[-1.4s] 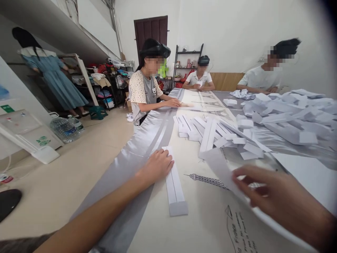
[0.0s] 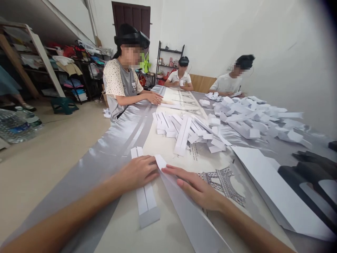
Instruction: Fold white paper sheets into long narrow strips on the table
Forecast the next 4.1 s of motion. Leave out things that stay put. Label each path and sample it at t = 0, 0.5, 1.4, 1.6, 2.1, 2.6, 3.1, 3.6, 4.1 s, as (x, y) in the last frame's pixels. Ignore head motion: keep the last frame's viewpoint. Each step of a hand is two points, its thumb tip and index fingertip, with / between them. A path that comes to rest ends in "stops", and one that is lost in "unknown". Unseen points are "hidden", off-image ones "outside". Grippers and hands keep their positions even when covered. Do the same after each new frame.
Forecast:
white paper sheet: (187, 204) (180, 200) (181, 203) (180, 203) (183, 206) (183, 209) (185, 212) (184, 213) (182, 207)
left hand: (159, 174)/(158, 174) (154, 167)/(158, 168) (150, 167)/(147, 172) (151, 167)/(148, 172) (156, 163)/(157, 165) (162, 172)/(163, 165) (164, 173)/(168, 164) stops
right hand: (176, 182)/(164, 169) (172, 184)/(165, 165) (166, 189)/(159, 171) (166, 189)/(159, 172) (166, 188)/(159, 171) (175, 195)/(166, 180) (178, 199)/(167, 182) (195, 232)/(182, 208) (201, 198)/(191, 191)

